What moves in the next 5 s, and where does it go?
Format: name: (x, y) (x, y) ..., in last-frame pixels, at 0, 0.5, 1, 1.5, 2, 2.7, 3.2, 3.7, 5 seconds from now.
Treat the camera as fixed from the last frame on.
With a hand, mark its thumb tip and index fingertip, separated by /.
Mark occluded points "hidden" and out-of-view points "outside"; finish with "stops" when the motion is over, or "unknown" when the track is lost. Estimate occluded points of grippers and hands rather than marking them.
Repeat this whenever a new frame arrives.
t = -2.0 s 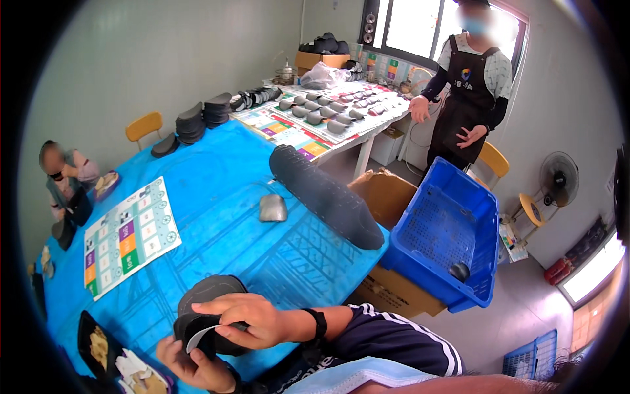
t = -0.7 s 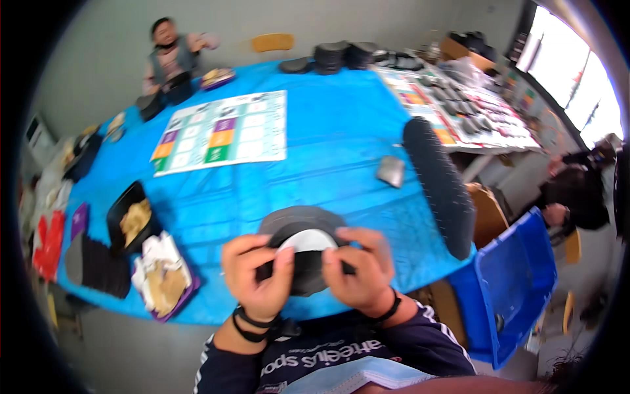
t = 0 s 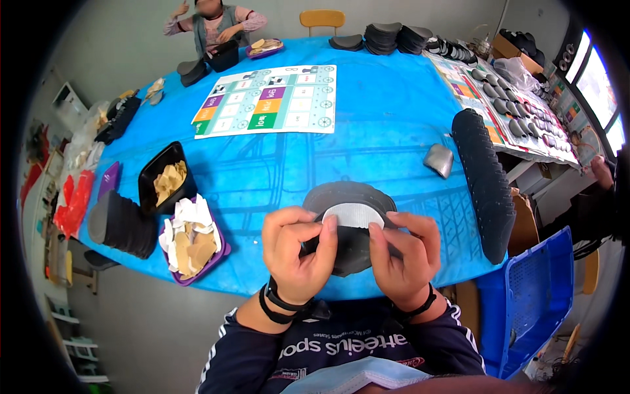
black curved shoe piece with white strip: (353, 225) (357, 220) (359, 218) (358, 218) (358, 219) (358, 218) (367, 230) (363, 254) (509, 240)
left hand: (332, 217)/(319, 224) (337, 214)/(325, 221) (339, 211)/(325, 222) (338, 213)/(323, 221) (345, 216)/(337, 200) (341, 213)/(336, 201) (353, 234)/(356, 209) (346, 254)/(353, 228) (223, 234)/(187, 207)

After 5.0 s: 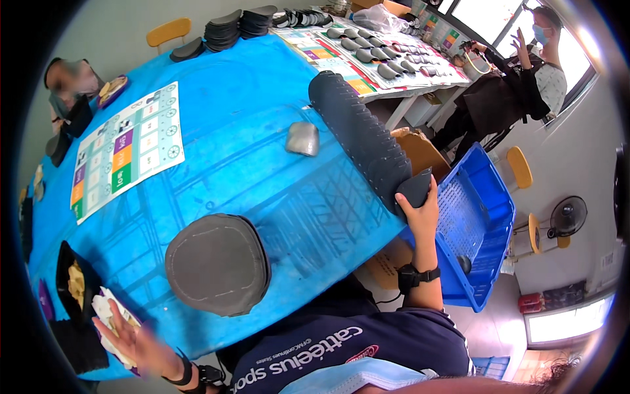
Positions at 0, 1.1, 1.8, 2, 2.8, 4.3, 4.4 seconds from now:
black curved shoe piece with white strip: (414, 189) (401, 189) (401, 187) (406, 201) stops
metal toe cap: (302, 139) (302, 139) (302, 139) (302, 139) (302, 139) (324, 209) (325, 210)
left hand: (131, 326)/(95, 315) (136, 325)/(98, 311) (148, 311)/(108, 295) (143, 318)/(105, 305) (139, 320)/(105, 304) (151, 337)/(112, 322) (155, 332)/(114, 316)
right hand: (397, 194)/(432, 174) (391, 199)/(422, 171) (385, 200)/(417, 169) (397, 199)/(426, 171) (401, 202)/(422, 177) (405, 167)/(282, 146) (409, 168)/(281, 153)

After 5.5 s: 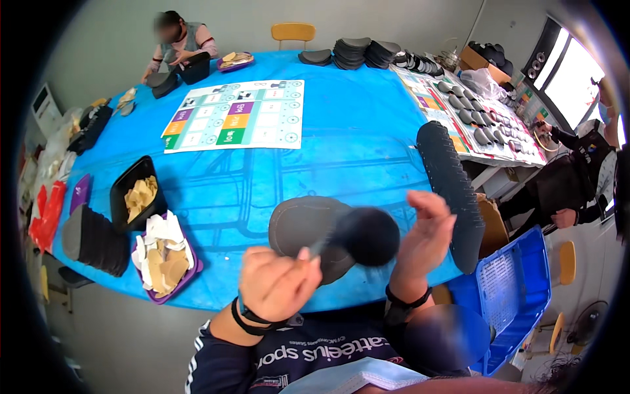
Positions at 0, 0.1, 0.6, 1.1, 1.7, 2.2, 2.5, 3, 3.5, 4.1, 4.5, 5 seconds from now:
metal toe cap: (364, 236) (337, 217) (360, 218) (473, 218) (358, 257) (339, 237) (339, 237) (339, 235) (335, 231) (326, 236) (334, 223) (305, 157)
dark grey oval fabric piece: (307, 231) (307, 231) (307, 231) (307, 231) (321, 211) (325, 209) (327, 209) (328, 207) (328, 203) (329, 207) (328, 191) (306, 125)
left hand: (309, 253)/(311, 259) (288, 246)/(286, 255) (313, 255)/(298, 261) (297, 235)/(266, 205) (286, 230)/(270, 210) (284, 241)/(273, 200) (284, 244)/(276, 206) (285, 247)/(274, 207) (286, 251)/(279, 206) (245, 271)/(292, 219) (304, 261)/(293, 203) (267, 172)/(262, 134)
right hand: (446, 218)/(416, 194) (444, 219)/(432, 211) (378, 233)/(387, 239) (452, 231)/(452, 223) (377, 260)/(386, 266) (364, 250)/(371, 255) (365, 250)/(372, 252) (364, 249)/(372, 251) (361, 248)/(370, 252) (353, 258)/(363, 264) (365, 242)/(378, 244) (337, 202)/(351, 204)

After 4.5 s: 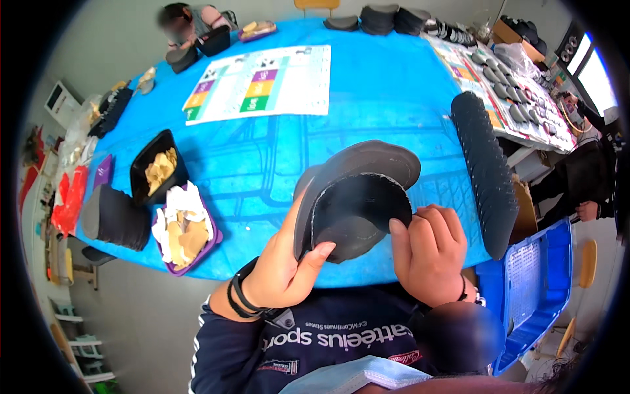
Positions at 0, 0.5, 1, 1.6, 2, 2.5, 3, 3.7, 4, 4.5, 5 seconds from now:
metal toe cap: (359, 200) (325, 127) (314, 120) (289, 119) (277, 119) (257, 119) (350, 169) (336, 200) (340, 216) (343, 222) (342, 174)
dark grey oval fabric piece: (352, 164) (326, 93) (316, 88) (301, 84) (310, 89) (288, 87) (360, 120) (335, 157) (343, 183) (345, 188) (340, 132)
left hand: (324, 241)/(313, 178) (285, 144)/(277, 103) (273, 145)/(258, 103) (262, 142)/(237, 106) (255, 138)/(233, 103) (245, 137)/(219, 101) (339, 175)/(322, 132) (321, 189)/(318, 155) (325, 191)/(327, 169) (330, 185)/(328, 168) (316, 177)/(270, 100)
right hand: (392, 223)/(406, 226) (362, 177)/(378, 180) (371, 173)/(372, 154) (336, 197)/(368, 137) (371, 187)/(391, 183) (402, 186)/(501, 120) (370, 161)/(444, 99) (349, 189)/(381, 135) (357, 187)/(385, 134) (367, 181)/(382, 153) (377, 195)/(446, 144)

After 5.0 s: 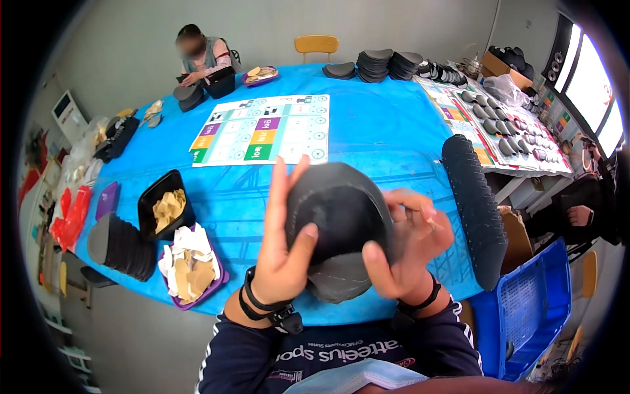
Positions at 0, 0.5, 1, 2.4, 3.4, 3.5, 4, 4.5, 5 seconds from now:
metal toe cap: (340, 222) (336, 233) (343, 252) stops
dark grey oval fabric piece: (338, 182) (332, 194) (320, 260) stops
left hand: (317, 226)/(277, 156) (314, 252)/(278, 171) (246, 264)/(231, 234) (305, 293)/(297, 296) (303, 277)/(299, 287) (306, 288)/(301, 296) (246, 282)/(225, 288) (153, 311)/(147, 299) (139, 329)/(122, 319)
right hand: (370, 240)/(426, 197) (368, 243)/(371, 210) (351, 251)/(331, 218) (344, 267)/(312, 260) (336, 279)/(311, 269) (338, 273)/(313, 262) (358, 255)/(329, 240) (389, 234)/(364, 211) (413, 213)/(400, 185)

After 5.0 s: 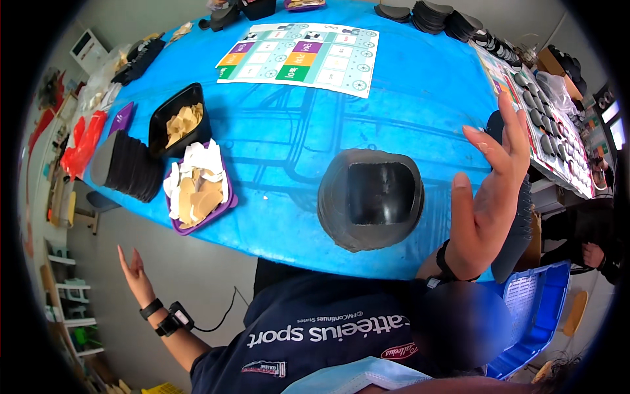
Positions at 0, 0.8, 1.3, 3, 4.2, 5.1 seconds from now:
left hand: (135, 256)/(119, 245) (262, 292)/(229, 227) (226, 241)/(249, 209) (202, 255)/(216, 254) (227, 252)/(225, 246) (229, 244)/(229, 240)
right hand: (468, 171)/(466, 132) (295, 276)/(254, 265) (279, 255)/(265, 242) (251, 276)/(241, 271) (251, 278)/(231, 260) (246, 269)/(227, 242)

